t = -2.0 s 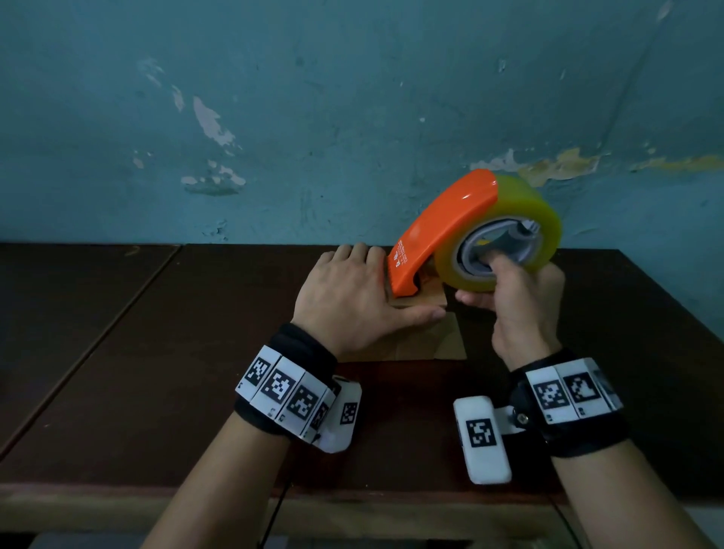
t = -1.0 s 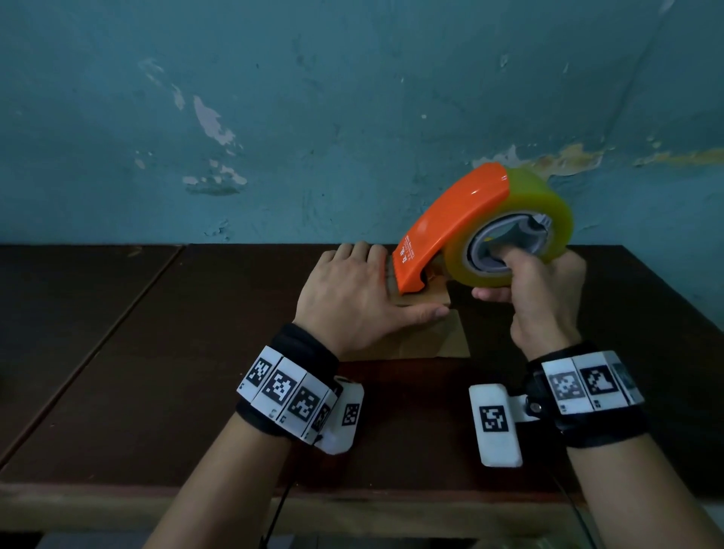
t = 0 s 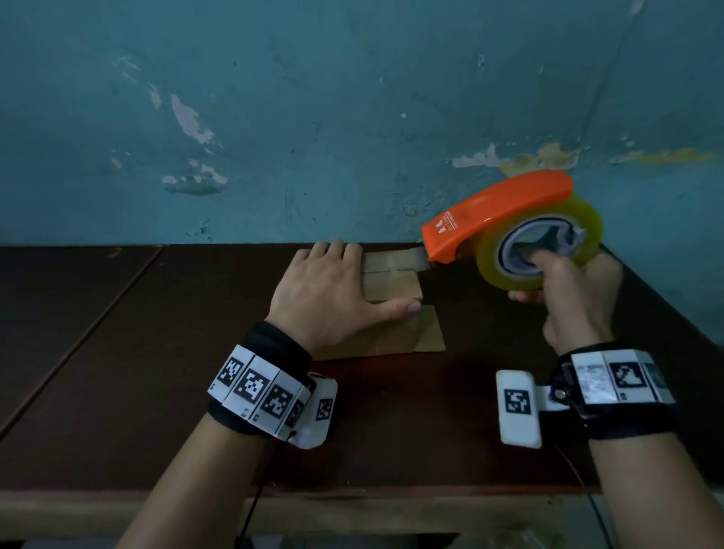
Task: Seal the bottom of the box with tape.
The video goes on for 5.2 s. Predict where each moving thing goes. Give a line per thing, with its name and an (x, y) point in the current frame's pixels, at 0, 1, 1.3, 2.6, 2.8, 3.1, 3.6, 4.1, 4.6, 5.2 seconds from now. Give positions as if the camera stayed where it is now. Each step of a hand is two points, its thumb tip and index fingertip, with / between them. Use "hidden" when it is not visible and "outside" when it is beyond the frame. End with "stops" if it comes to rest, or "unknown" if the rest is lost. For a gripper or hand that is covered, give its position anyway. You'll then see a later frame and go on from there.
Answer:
brown cardboard box: (379, 294) (376, 294) (375, 294) (387, 297) (385, 297) (380, 293) (373, 295) (356, 295) stops
orange tape dispenser with tape roll: (520, 228) (517, 243) (513, 249) (509, 256) (508, 257) (500, 262) (489, 262) (471, 268) (486, 272) (486, 274)
left hand: (415, 304)/(356, 265) (413, 304)/(357, 261) (411, 303)/(383, 230) (410, 310)/(391, 235) (418, 316)/(391, 237) (425, 298)/(361, 266) (419, 302)/(362, 268) (395, 302)/(347, 263) stops
right hand: (529, 245)/(538, 234) (527, 257)/(538, 247) (518, 264)/(526, 251) (517, 273)/(524, 257) (516, 272)/(524, 258) (508, 277)/(514, 261) (499, 278)/(507, 264) (489, 282)/(494, 260) (501, 288)/(509, 262) (502, 293)/(506, 266)

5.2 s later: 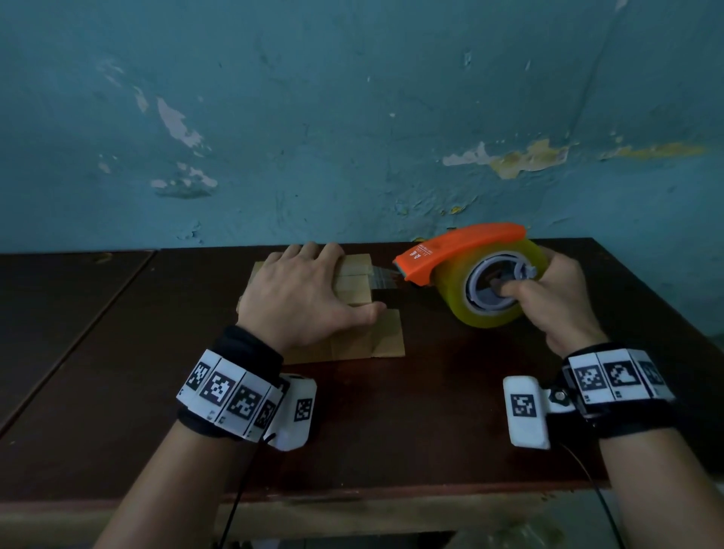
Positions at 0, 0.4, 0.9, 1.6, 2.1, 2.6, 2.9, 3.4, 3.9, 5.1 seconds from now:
orange tape dispenser with tape roll: (477, 272) (488, 275) (482, 270) (461, 269) (458, 267) (472, 265) (482, 265) (469, 268) (443, 264) (485, 289)
right hand: (493, 290)/(497, 263) (501, 290)/(508, 265) (512, 287)/(513, 248) (500, 278)/(500, 247) (498, 272)/(501, 241) (513, 279)/(506, 243) (515, 279)/(513, 240) (511, 283)/(502, 245) (492, 272)/(489, 241) (502, 287)/(524, 282)

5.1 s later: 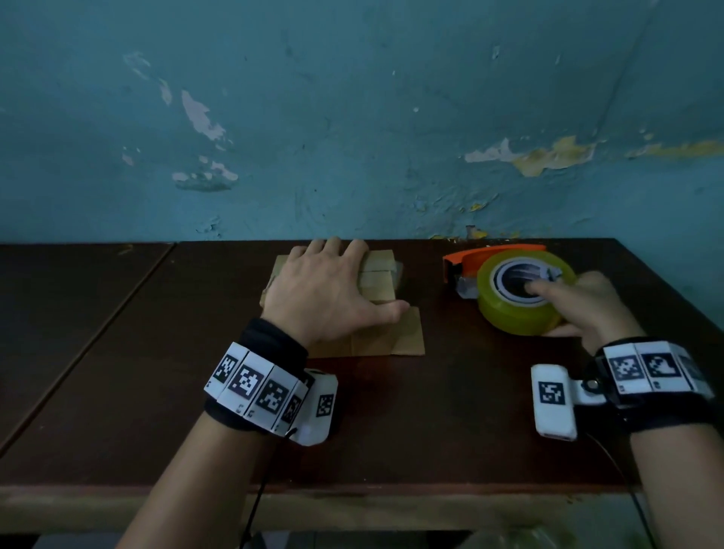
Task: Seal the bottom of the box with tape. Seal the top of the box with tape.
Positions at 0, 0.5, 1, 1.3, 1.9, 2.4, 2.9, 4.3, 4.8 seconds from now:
right hand: (525, 286)/(547, 282) (532, 286)/(542, 299) (546, 234)/(555, 215) (421, 267)/(413, 253) (403, 265)/(403, 269) (407, 275)/(411, 271) (397, 279)/(403, 279) (395, 273)/(384, 298) (391, 267)/(382, 298)

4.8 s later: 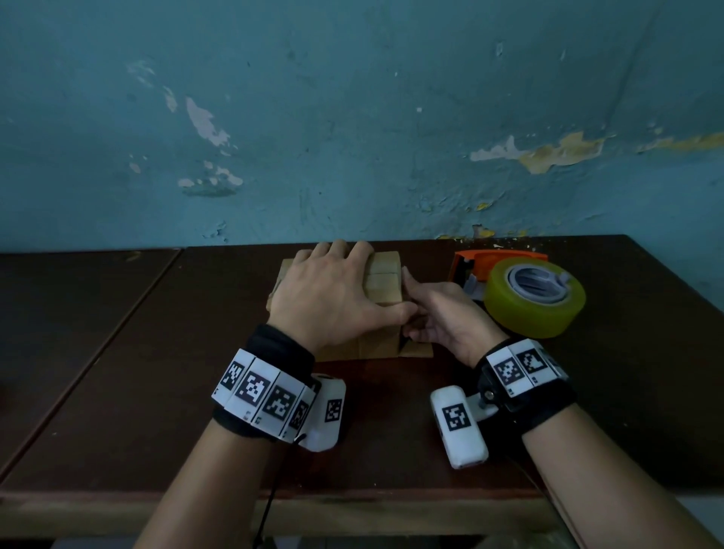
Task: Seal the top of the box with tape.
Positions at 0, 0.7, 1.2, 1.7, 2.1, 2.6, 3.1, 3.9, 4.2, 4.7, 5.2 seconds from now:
brown cardboard box: (376, 297) (332, 307) (337, 308) (358, 309) (361, 310) (362, 306) (386, 310) (390, 299) stops
orange tape dispenser with tape roll: (524, 291) (524, 291) (524, 291) (521, 290) (525, 290) (529, 289) (523, 214) (509, 212) (486, 216) (472, 219) (501, 215)
left hand: (416, 306)/(369, 259) (389, 290)/(382, 239) (382, 305)/(380, 252) (384, 336)/(410, 262) (388, 322)/(414, 254) (390, 317)/(389, 244) (396, 339)/(399, 247) (340, 199)/(355, 219) (367, 207)/(400, 248) (352, 242)/(356, 254) (350, 243)/(354, 260)
right hand: (398, 269)/(389, 300) (433, 260)/(431, 270) (575, 228)/(571, 223) (537, 264)/(558, 272) (537, 282)/(567, 293) (542, 285)/(561, 283) (529, 242)/(539, 219) (502, 238)/(538, 206) (486, 248)/(528, 205) (481, 257)/(529, 197) (498, 259)/(534, 188)

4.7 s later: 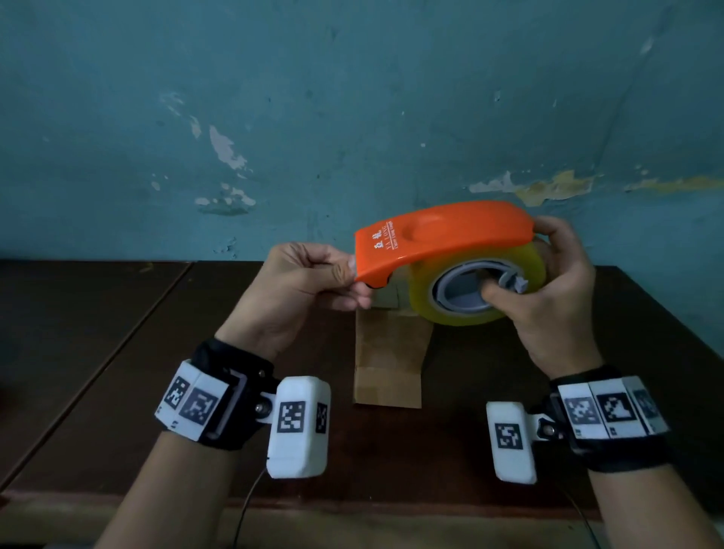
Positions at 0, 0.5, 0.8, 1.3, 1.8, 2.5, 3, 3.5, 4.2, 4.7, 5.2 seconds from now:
orange tape dispenser with tape roll: (462, 260) (475, 259) (515, 255) (548, 268) (556, 272) (555, 269) (556, 277) (567, 276) (542, 282) (567, 286) (514, 283)
strip of clear tape: hidden hidden (354, 269) (365, 276) (375, 278) (371, 277) (379, 280) (406, 283) (383, 280) (359, 267) (365, 272)
left hand: (359, 266)/(362, 277) (357, 267)/(359, 283) (322, 253)/(320, 268) (314, 266)/(307, 280) (316, 269)/(318, 278) (316, 267)/(309, 280) (328, 259)/(327, 273) (368, 262)/(366, 277) (344, 253)/(336, 262) (340, 239)/(325, 255) (357, 254)/(336, 271)
right hand: (476, 284)/(519, 232) (492, 287)/(524, 224) (526, 279)/(557, 221) (565, 286)/(580, 231) (573, 289)/(594, 235) (574, 286)/(593, 238) (571, 289)/(574, 234) (583, 282)/(588, 232) (562, 290)/(562, 230) (582, 301)/(592, 248) (515, 285)/(532, 246)

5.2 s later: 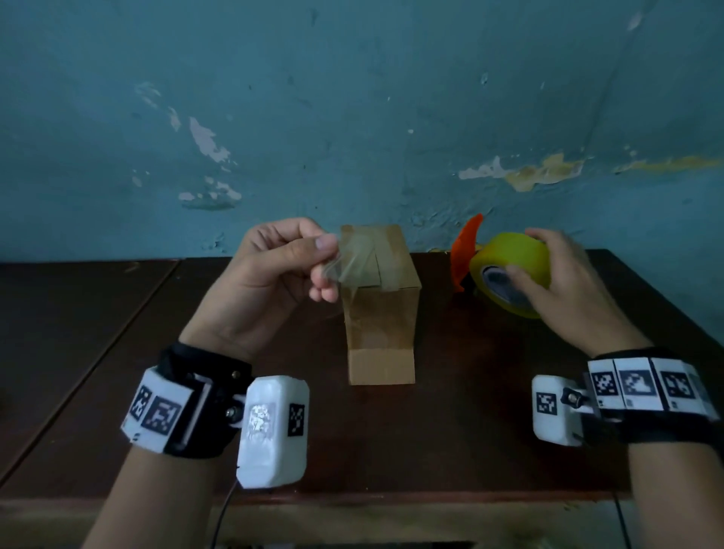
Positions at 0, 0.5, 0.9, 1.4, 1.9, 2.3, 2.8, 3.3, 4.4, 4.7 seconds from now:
orange tape dispenser with tape roll: (506, 269) (497, 291) (498, 302) (537, 297) stops
strip of clear tape: (351, 263) (317, 256) (356, 260) (391, 277) (391, 281) (385, 293) (370, 278) (368, 283) stops
left hand: (342, 244)/(321, 262) (312, 228)/(291, 248) (349, 241)/(330, 257) (386, 256)/(366, 276) (383, 257)/(366, 279) (342, 243)/(327, 262) (322, 262)/(313, 271) (317, 267)/(309, 286) (319, 272)/(313, 293) (316, 273)/(310, 293)
right hand: (506, 271)/(523, 231) (507, 353)/(505, 286) (492, 296)/(497, 274) (428, 295)/(403, 271) (409, 297)/(400, 270) (416, 277)/(416, 276) (420, 278)/(424, 244) (419, 276)/(425, 252) (419, 279)/(426, 259) (415, 278)/(427, 258)

